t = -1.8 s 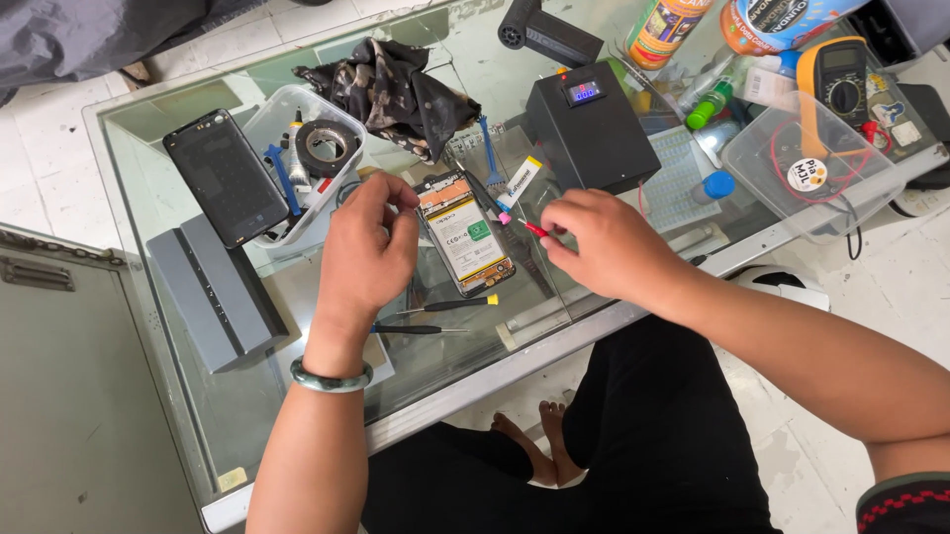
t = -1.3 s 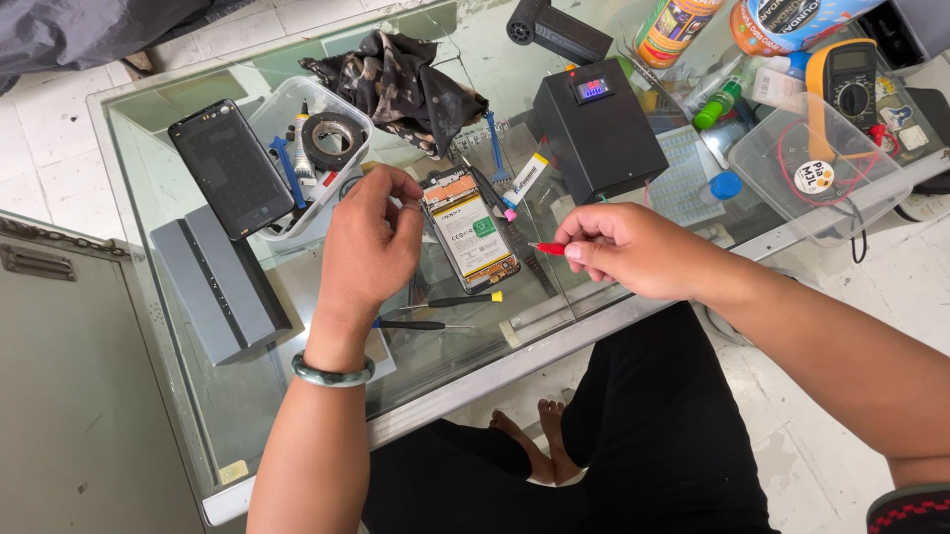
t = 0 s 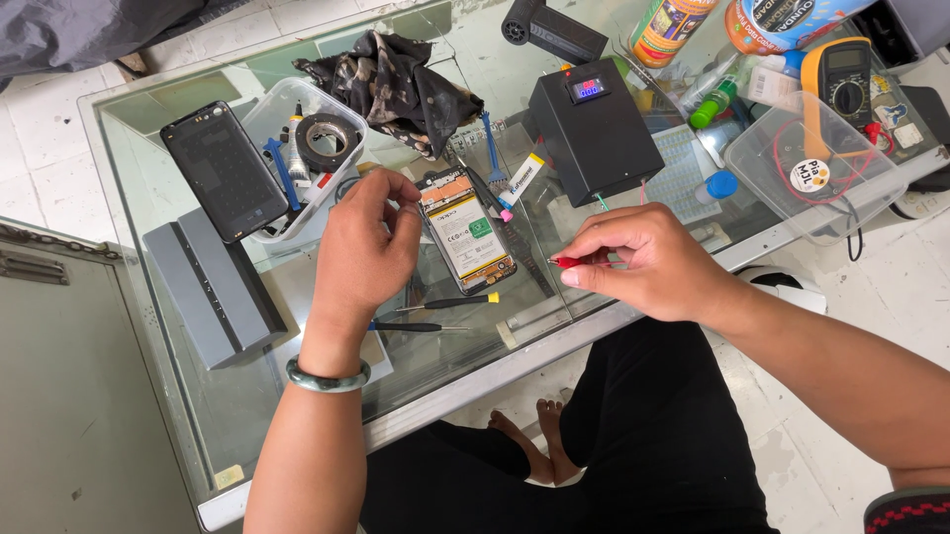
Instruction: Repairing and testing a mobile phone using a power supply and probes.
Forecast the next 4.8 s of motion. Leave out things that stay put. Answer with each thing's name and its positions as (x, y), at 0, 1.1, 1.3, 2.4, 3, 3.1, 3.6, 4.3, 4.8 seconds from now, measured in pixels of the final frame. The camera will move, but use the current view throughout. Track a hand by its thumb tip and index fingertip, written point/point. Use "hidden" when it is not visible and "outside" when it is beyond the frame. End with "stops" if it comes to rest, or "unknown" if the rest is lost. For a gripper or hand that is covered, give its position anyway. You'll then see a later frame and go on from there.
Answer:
red clip probe with red wire: (566, 261) (545, 226) (544, 237) (525, 255) (514, 246) (511, 246) (506, 258) (503, 265) (501, 266)
left hand: (403, 210)/(414, 201) (439, 226)/(442, 214) (436, 224)/(440, 214) (419, 213)/(422, 205) (416, 212)/(420, 203) (411, 213)/(416, 203) (402, 210)/(404, 193) (410, 218)/(411, 208) (411, 218)/(412, 207)
right hand: (567, 275)/(558, 265) (551, 228)/(546, 224) (550, 238)/(544, 241) (533, 257)/(537, 256) (539, 234)/(528, 243) (520, 233)/(521, 240) (505, 241)/(513, 244) (505, 249)/(523, 260) (508, 239)/(514, 251)

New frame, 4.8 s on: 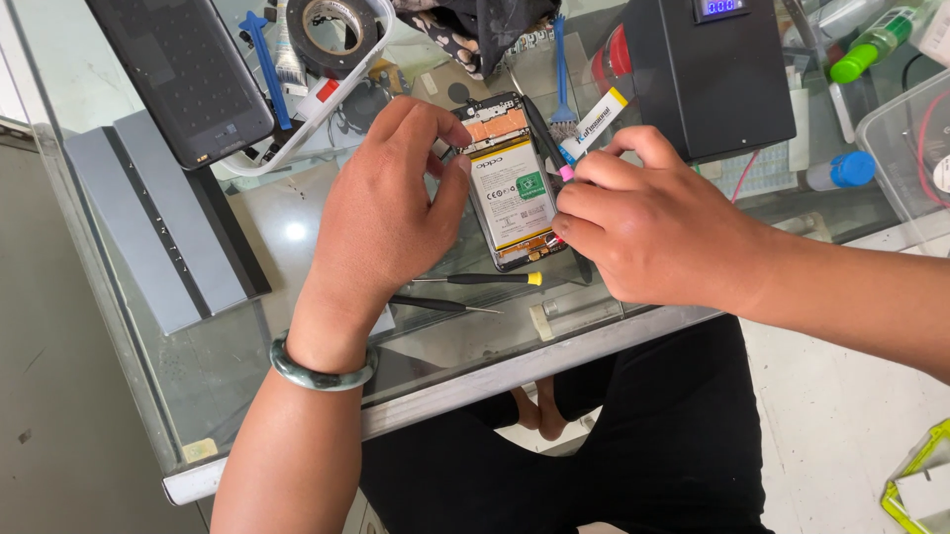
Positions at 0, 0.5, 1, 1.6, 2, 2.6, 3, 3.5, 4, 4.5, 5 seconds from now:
opened phone with exposed battery: (509, 182) (509, 182) (509, 182) (509, 182) (509, 182) (509, 182) (511, 180) (508, 185) (510, 182) (522, 191) (526, 198)
red clip probe with red wire: (560, 240) (558, 240) (565, 250) (564, 212) (565, 224) hidden hidden hidden (550, 245) (581, 235) (595, 237)
left hand: (454, 163)/(458, 147) (455, 160)/(457, 148) (455, 162)/(456, 150) (442, 174)/(450, 152) (446, 175)/(452, 156) (450, 174)/(451, 158) (452, 173)/(453, 158) (449, 172)/(450, 157) (446, 196)/(468, 150) (495, 238)/(465, 120) (504, 263)/(533, 155)
right hand: (577, 206)/(580, 222) (573, 205)/(566, 225) (570, 246)/(569, 250) (565, 188)/(606, 201) (593, 218)/(589, 211) (590, 228)/(590, 218) (593, 248)/(591, 222) (583, 243)/(574, 223) (562, 247)/(552, 241) (590, 234)/(591, 242) (606, 234)/(615, 235)

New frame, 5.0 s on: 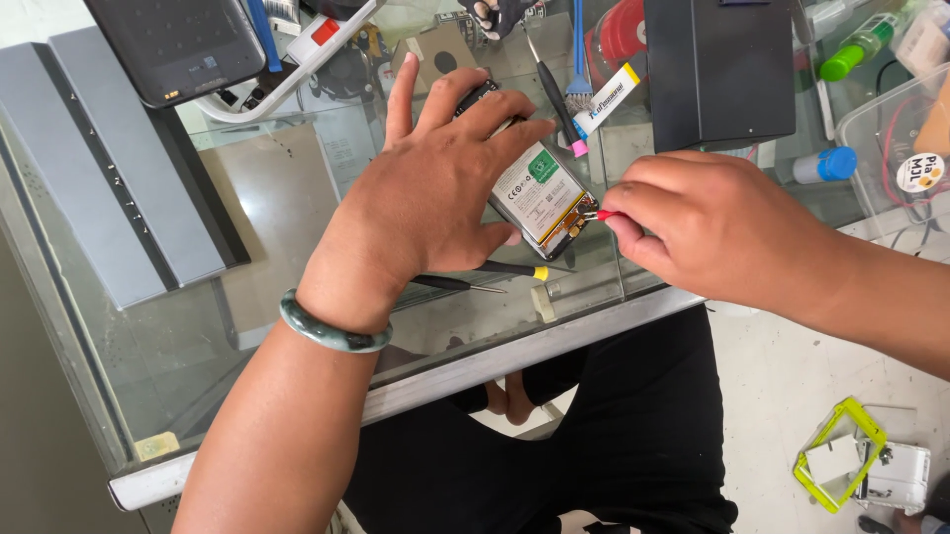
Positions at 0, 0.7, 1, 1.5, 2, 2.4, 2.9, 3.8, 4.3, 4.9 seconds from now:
opened phone with exposed battery: (525, 174) (503, 193) (508, 196) (509, 195) (509, 197) (510, 197) (510, 199) (511, 201) (512, 200) (528, 192)
red clip probe with red wire: (606, 215) (600, 223) (591, 237) (600, 213) (599, 211) (599, 213) (598, 215) (599, 216) (613, 208) (613, 208)
left hand: (507, 240)/(547, 125) (513, 260)/(520, 145) (528, 258)/(500, 154) (527, 258)/(498, 158) (527, 258)/(496, 160) (529, 256)/(496, 161) (530, 258)/(495, 167) (527, 260)/(500, 168) (530, 257)/(495, 168) (419, 140)/(461, 177)
right hand: (617, 212)/(626, 214) (610, 218)/(633, 226) (602, 231)/(626, 241) (620, 205)/(647, 227) (617, 203)/(628, 216) (616, 207)/(636, 224) (621, 217)/(642, 229) (620, 218)/(649, 229) (684, 129)/(670, 91) (783, 256)/(766, 234)

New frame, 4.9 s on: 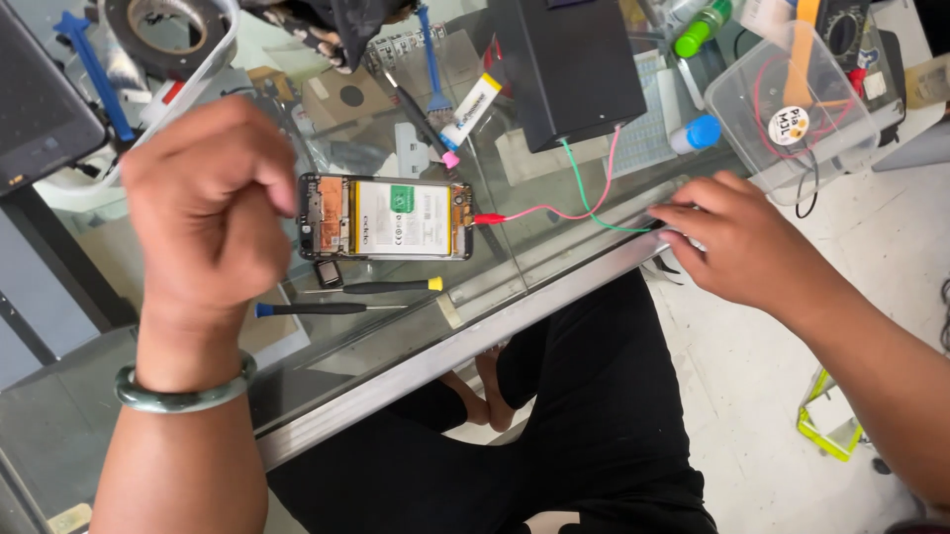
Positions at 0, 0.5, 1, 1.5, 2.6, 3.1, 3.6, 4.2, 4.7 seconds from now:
black probe with green wire: (675, 233) (633, 251) (565, 269) (527, 276) (519, 289) (518, 323) (485, 260) (490, 238) (530, 199)
left hand: (244, 193)/(291, 219) (297, 176)/(336, 202) (307, 192)/(358, 194) (309, 187)/(361, 192) (303, 185)/(363, 195) (307, 189)/(364, 193) (311, 190)/(368, 193) (316, 193)/(378, 195) (390, 273)/(393, 163)
right hand: (670, 230)/(651, 212) (614, 255)/(610, 243) (568, 266)/(574, 267) (530, 267)/(521, 264) (552, 270)/(516, 287) (523, 307)/(524, 311) (513, 241)/(497, 248) (499, 245)/(496, 228) (540, 206)/(542, 198)

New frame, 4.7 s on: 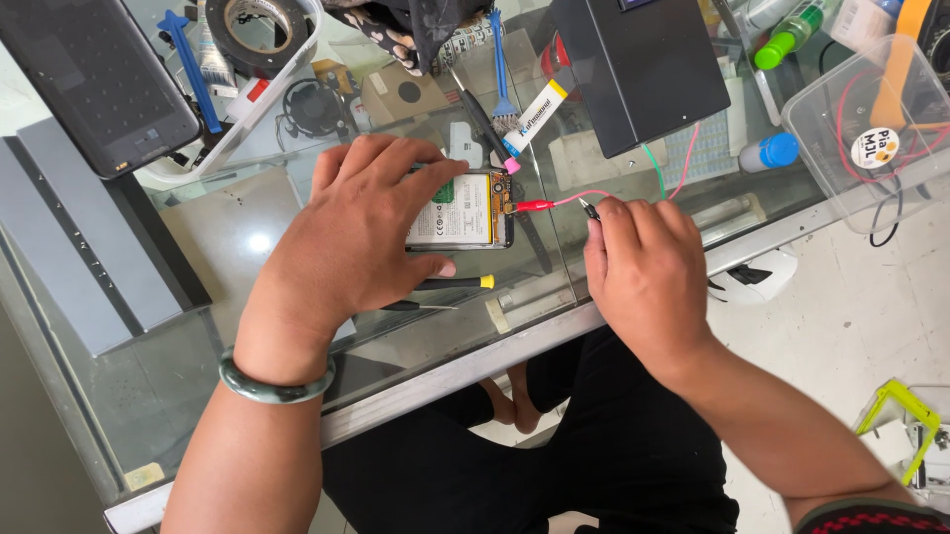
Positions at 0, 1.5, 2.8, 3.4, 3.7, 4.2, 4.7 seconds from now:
opened phone with exposed battery: (438, 209) (450, 231) (439, 224) stops
black probe with green wire: (591, 212) (537, 224) (530, 220) (526, 216) (524, 215) (526, 206) (524, 207)
left hand: (444, 274)/(459, 167) (443, 283)/(476, 207) (393, 170)/(431, 148) (395, 177)/(442, 159) (396, 179)/(443, 169) (399, 186)/(449, 169) (400, 190)/(447, 171)
right hand: (600, 220)/(603, 212) (556, 227)/(548, 218) (550, 219)/(542, 220) (544, 215)/(539, 223) (542, 216)/(537, 224) (549, 213)/(543, 209) (545, 209)/(537, 208)

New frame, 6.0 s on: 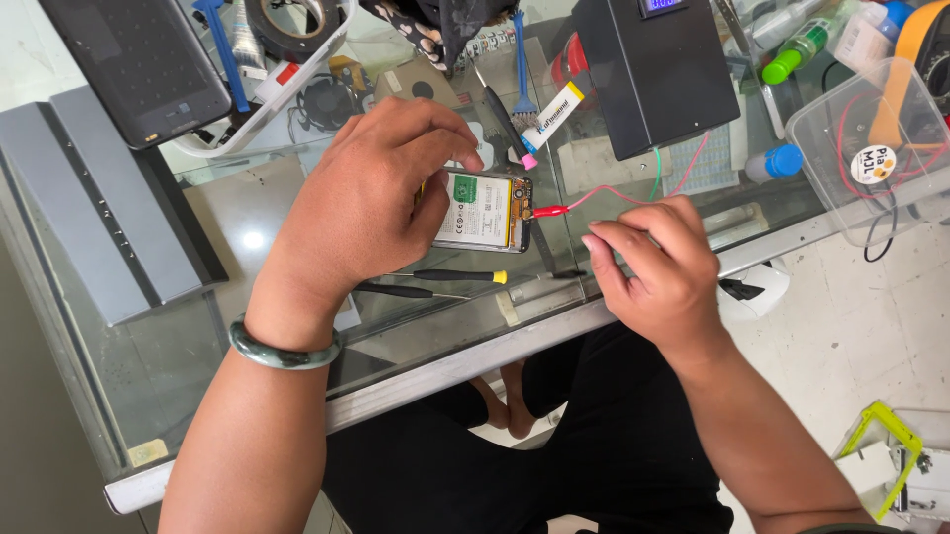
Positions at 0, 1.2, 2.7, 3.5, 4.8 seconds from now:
left hand: (420, 176)/(468, 170) (406, 185)/(455, 171) (383, 169)/(437, 153) (385, 177)/(437, 155) (457, 276)/(481, 159)
right hand: (595, 230)/(597, 230) (539, 216)/(563, 224) (550, 198)/(575, 219) (551, 197)/(579, 220) (582, 174)/(577, 165)

